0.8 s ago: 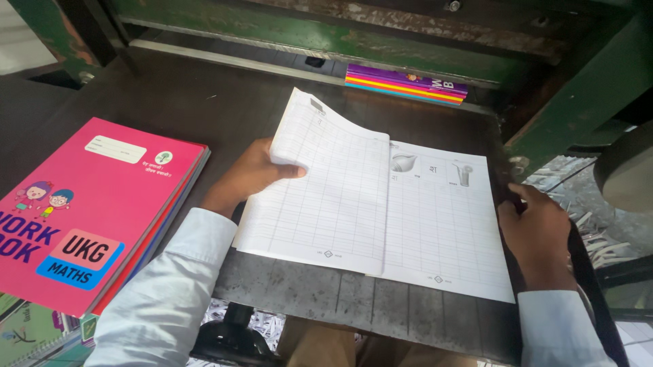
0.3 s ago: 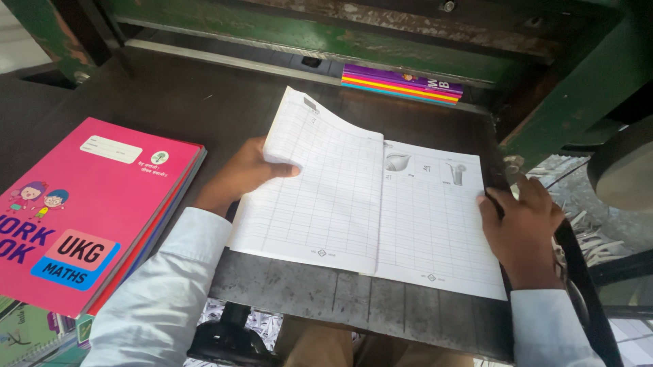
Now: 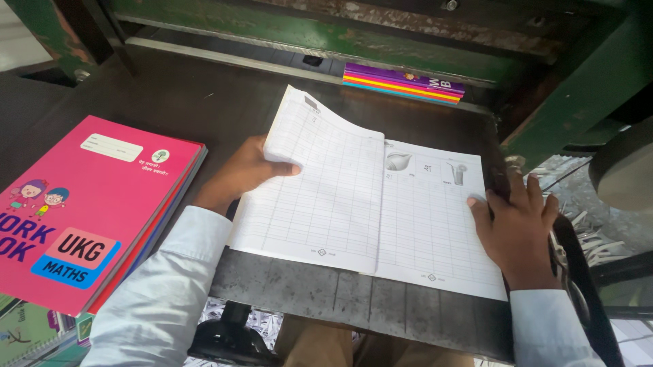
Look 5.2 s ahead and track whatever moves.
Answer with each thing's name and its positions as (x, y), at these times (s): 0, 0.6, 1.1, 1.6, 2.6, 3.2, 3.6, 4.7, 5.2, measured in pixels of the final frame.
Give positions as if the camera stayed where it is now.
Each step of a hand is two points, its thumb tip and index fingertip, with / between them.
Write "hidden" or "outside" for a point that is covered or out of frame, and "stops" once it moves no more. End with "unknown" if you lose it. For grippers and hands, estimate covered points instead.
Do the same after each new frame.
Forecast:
left hand: (296, 171)/(298, 151) (296, 171)/(298, 154) (296, 171)/(298, 152) (296, 172)/(299, 153) (299, 171)/(301, 153) (297, 172)/(300, 152) (297, 171)/(302, 154) (292, 171)/(301, 120) (292, 171)/(306, 155)
right hand: (473, 204)/(490, 200) (482, 205)/(493, 201) (484, 203)/(488, 202) (482, 198)/(499, 177) (480, 201)/(509, 168) (489, 224)/(490, 237) (501, 211)/(494, 226) (462, 159)/(440, 162) (399, 157)/(386, 165)

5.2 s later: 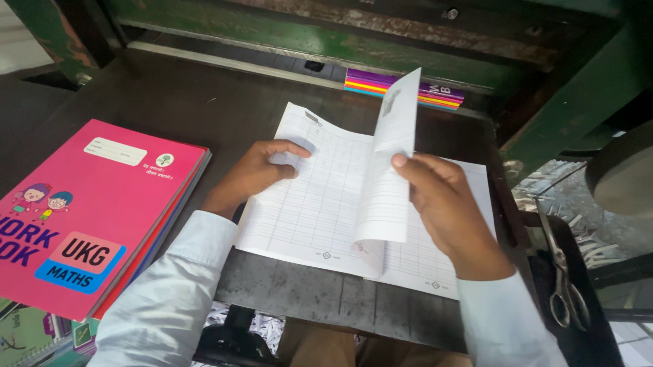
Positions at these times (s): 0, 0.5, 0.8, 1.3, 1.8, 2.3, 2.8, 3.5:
flat dark brown bar: (509, 211) (509, 211) (509, 211) (509, 211) (509, 211) (509, 211) (511, 198) (395, 211)
left hand: (294, 175)/(308, 160) (294, 174)/(305, 168) (303, 161)/(303, 169) (306, 163)/(276, 178) (297, 174)/(297, 175) (297, 173)/(291, 177) stops
right hand: (402, 161)/(388, 170) (338, 181)/(333, 198) (324, 192)/(317, 195) (313, 198)/(314, 196) (419, 178)/(419, 173) (494, 208)/(499, 192) (501, 204)/(504, 183) (415, 240)/(386, 219)

